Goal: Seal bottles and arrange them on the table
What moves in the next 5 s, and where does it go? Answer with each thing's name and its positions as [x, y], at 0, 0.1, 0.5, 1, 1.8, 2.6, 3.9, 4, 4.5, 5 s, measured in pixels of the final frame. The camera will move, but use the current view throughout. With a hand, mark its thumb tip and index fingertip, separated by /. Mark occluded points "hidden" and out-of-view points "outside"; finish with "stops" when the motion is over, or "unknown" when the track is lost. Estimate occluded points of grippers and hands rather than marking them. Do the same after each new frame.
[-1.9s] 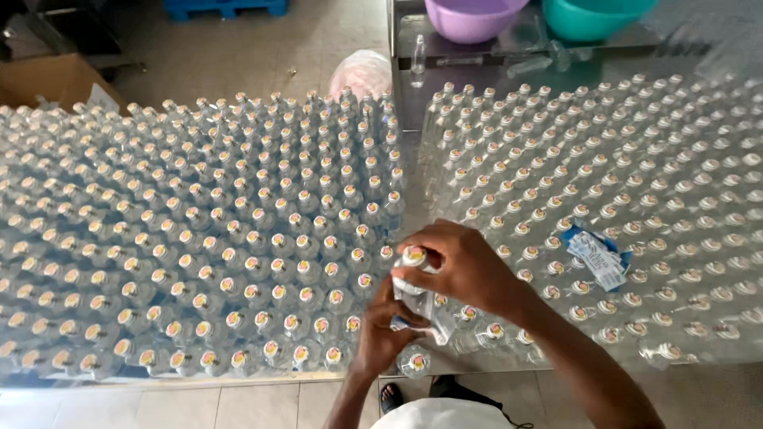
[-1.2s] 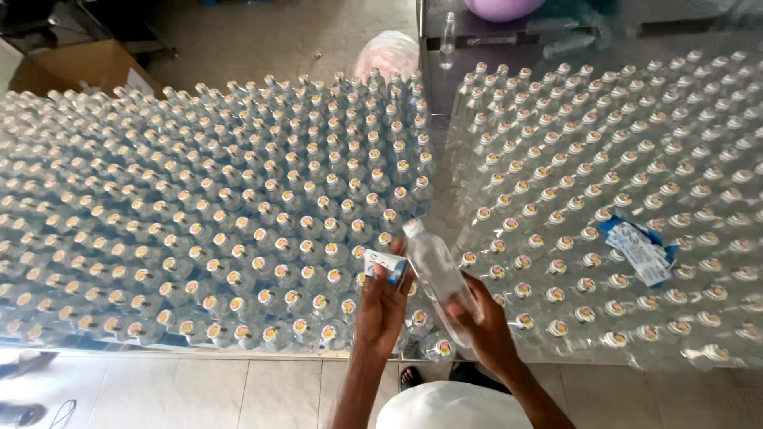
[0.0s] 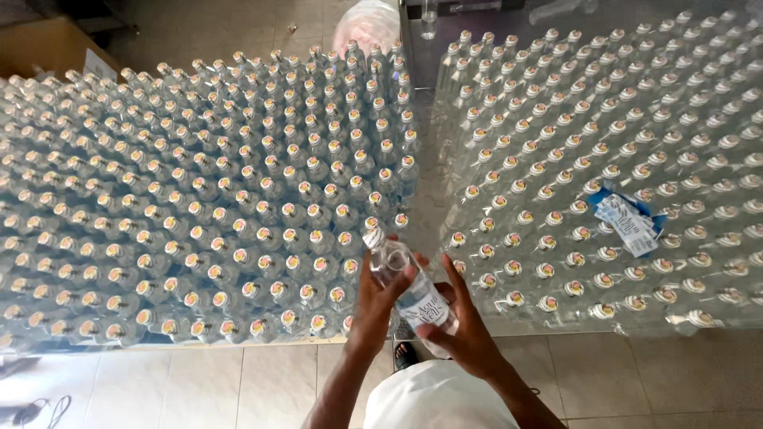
clear capped plastic bottle: [408, 284] [407, 288] [410, 284] [418, 284] [443, 188] [413, 183] stops
blue and white label sleeve: [422, 305] [420, 304] [426, 310] [437, 319] [436, 206] hidden hidden hidden hidden hidden
blue and white label sleeve: hidden hidden hidden hidden hidden hidden [627, 227] [633, 224] [491, 320] [432, 321]
left hand: [412, 270]/[396, 239] [405, 260]/[395, 237] [402, 253]/[391, 226] [410, 252]/[399, 223] [437, 195]/[391, 141] [409, 240]/[384, 221] [439, 274]/[436, 257] [444, 281]/[443, 264] [474, 311]/[471, 284] [429, 322]/[420, 303]
right hand: [419, 326]/[446, 257] [417, 319]/[433, 256] [425, 324]/[435, 266] [433, 334]/[445, 274] [430, 184]/[435, 171] [484, 209]/[470, 189] [643, 213]/[638, 211] [652, 208]/[647, 206] [488, 301]/[478, 301] [463, 257]/[460, 247]

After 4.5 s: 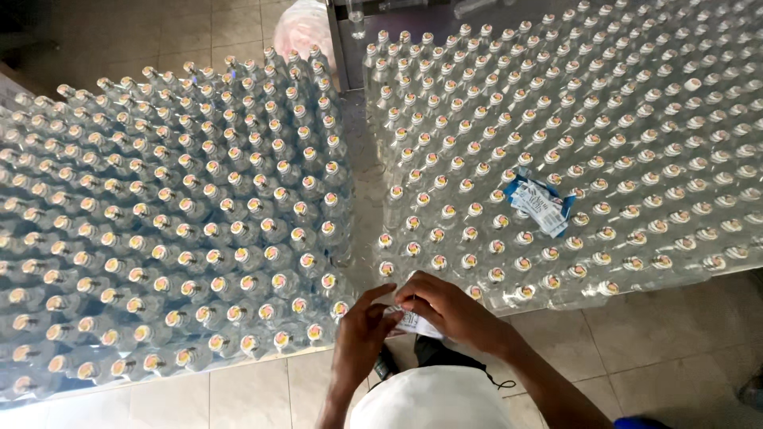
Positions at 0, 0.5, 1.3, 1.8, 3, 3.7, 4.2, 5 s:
clear capped plastic bottle: [386, 273] [389, 277] [371, 305] [358, 279] [368, 297] [342, 304] [369, 289] [369, 235]
blue and white label sleeve: [414, 321] [363, 328] [385, 348] [362, 308] [388, 315] [358, 338] [370, 292] [366, 246]
left hand: [399, 314]/[396, 287] [360, 330]/[352, 311] [383, 358]/[378, 342] [355, 311]/[353, 306] [382, 333]/[380, 294] [330, 271]/[336, 253] [398, 304]/[362, 247] [315, 325]/[320, 320]
right hand: [406, 303]/[398, 305] [390, 260]/[388, 250] [365, 278]/[366, 260] [373, 329]/[369, 277] [381, 342]/[413, 275] [352, 332]/[355, 268] [409, 304]/[409, 241] [369, 243]/[371, 226]

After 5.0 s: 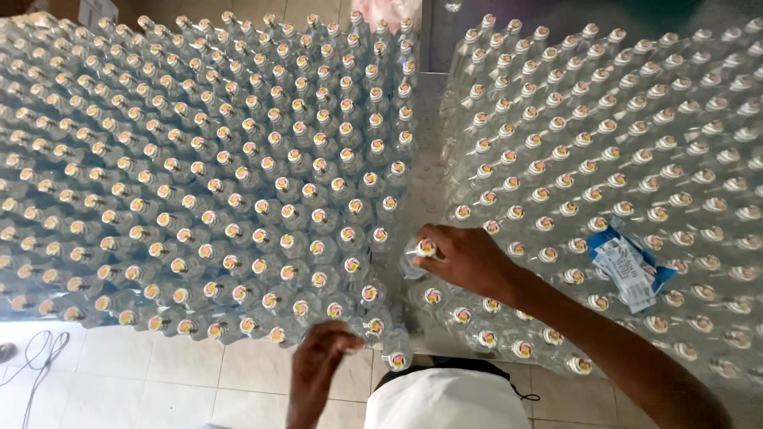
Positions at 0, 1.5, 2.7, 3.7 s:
clear capped plastic bottle: [421, 256] [397, 352] [383, 346] [376, 329]
left hand: [345, 342]/[350, 331] [399, 371]/[395, 350] [394, 358]/[347, 338] [394, 333]/[360, 326]
right hand: [418, 263]/[424, 244] [387, 374]/[388, 350] [418, 303]/[413, 266] [404, 251]/[404, 221]

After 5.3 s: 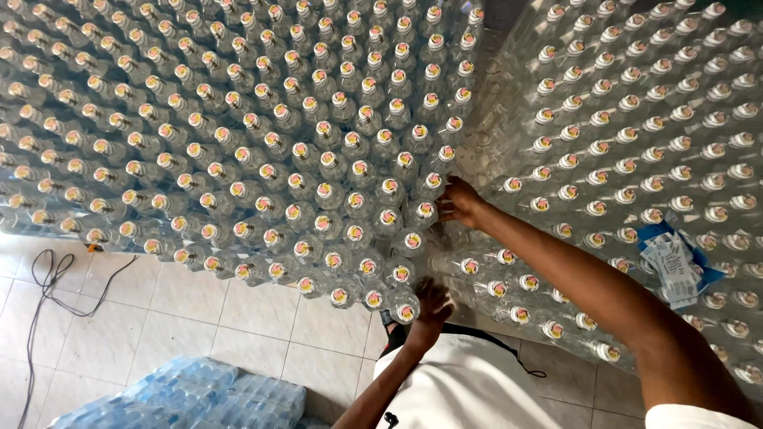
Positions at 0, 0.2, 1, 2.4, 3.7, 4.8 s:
clear capped plastic bottle: [461, 267] [461, 267] [461, 267] [461, 267] [451, 299] [439, 367]
blue and white label sleeve: hidden hidden hidden [694, 284] [389, 384] [389, 359]
left hand: [443, 303]/[442, 290] [441, 310]/[436, 290] [433, 327]/[442, 314] [518, 376]/[522, 373] [382, 379]/[383, 367] [375, 351]/[368, 365]
right hand: [444, 180]/[447, 180] [443, 195]/[444, 172] [472, 248]/[463, 217] [703, 303]/[707, 293] [440, 288]/[447, 278] [432, 388]/[457, 358]

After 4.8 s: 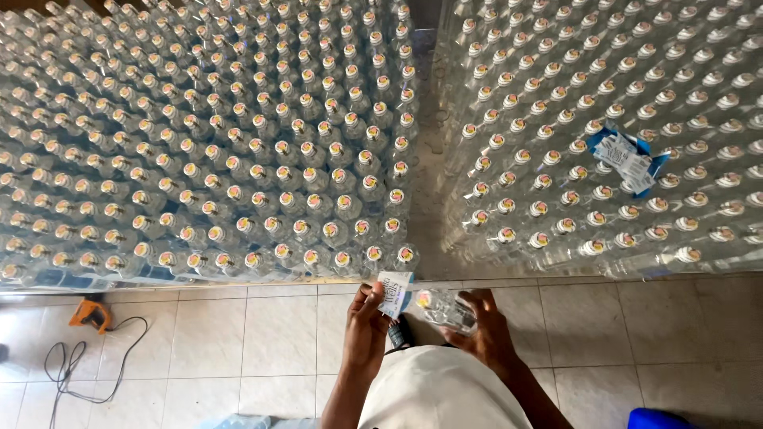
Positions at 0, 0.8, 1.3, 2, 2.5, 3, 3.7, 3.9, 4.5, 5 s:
clear capped plastic bottle: [446, 309] [374, 328] [380, 328] [386, 299] [355, 324] [364, 327] [452, 272] [448, 267] [430, 265] [420, 261]
blue and white label sleeve: [392, 293] [363, 321] [387, 331] [404, 332] [377, 347] [382, 347] hidden hidden hidden hidden
left hand: [378, 289]/[374, 303] [364, 332]/[351, 317] [382, 295]/[367, 262] [387, 259]/[364, 222] [357, 292]/[312, 251] [369, 297]/[321, 258] [470, 274]/[447, 236] [465, 269]/[439, 236] [415, 308]/[411, 285] [442, 310]/[452, 294]
right hand: [445, 330]/[460, 295] [381, 365]/[395, 306] [405, 352]/[408, 275] [404, 340]/[398, 286] [403, 294]/[421, 252] [398, 278]/[416, 240] [437, 291]/[453, 265] [436, 288]/[449, 264] [423, 280]/[434, 252] [496, 270]/[493, 253]

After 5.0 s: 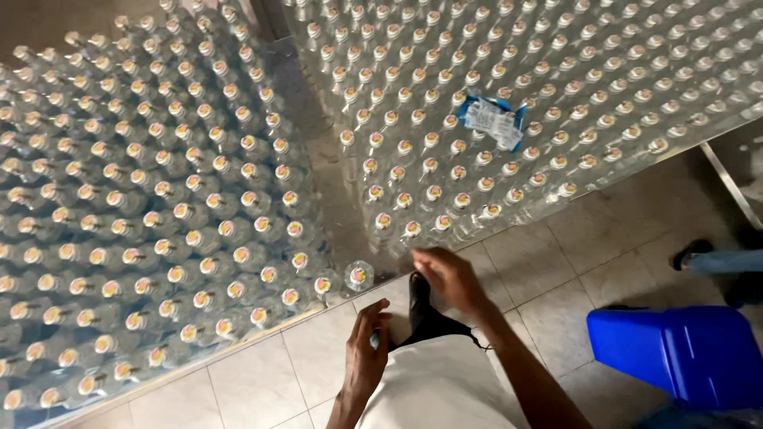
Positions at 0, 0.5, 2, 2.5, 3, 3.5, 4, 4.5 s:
clear capped plastic bottle: [383, 229] [383, 229] [368, 233] [332, 252] [342, 242] [367, 260] [358, 255] [328, 270]
blue and white label sleeve: hidden [488, 112] [331, 304] [337, 277] [291, 235] [310, 227] [374, 266] [344, 293]
left hand: [383, 323]/[387, 304] [411, 276]/[415, 262] [335, 308]/[324, 307] [334, 275]/[330, 276] [281, 232]/[286, 241] [295, 228]/[304, 234] [366, 270]/[352, 254] [322, 238]/[299, 226]
right hand: [421, 263]/[413, 248] [479, 132]/[477, 123] [355, 231]/[365, 217] [313, 191]/[309, 174] [352, 266]/[350, 229] [385, 292]/[384, 238] [374, 304]/[397, 222] [344, 296]/[358, 211]

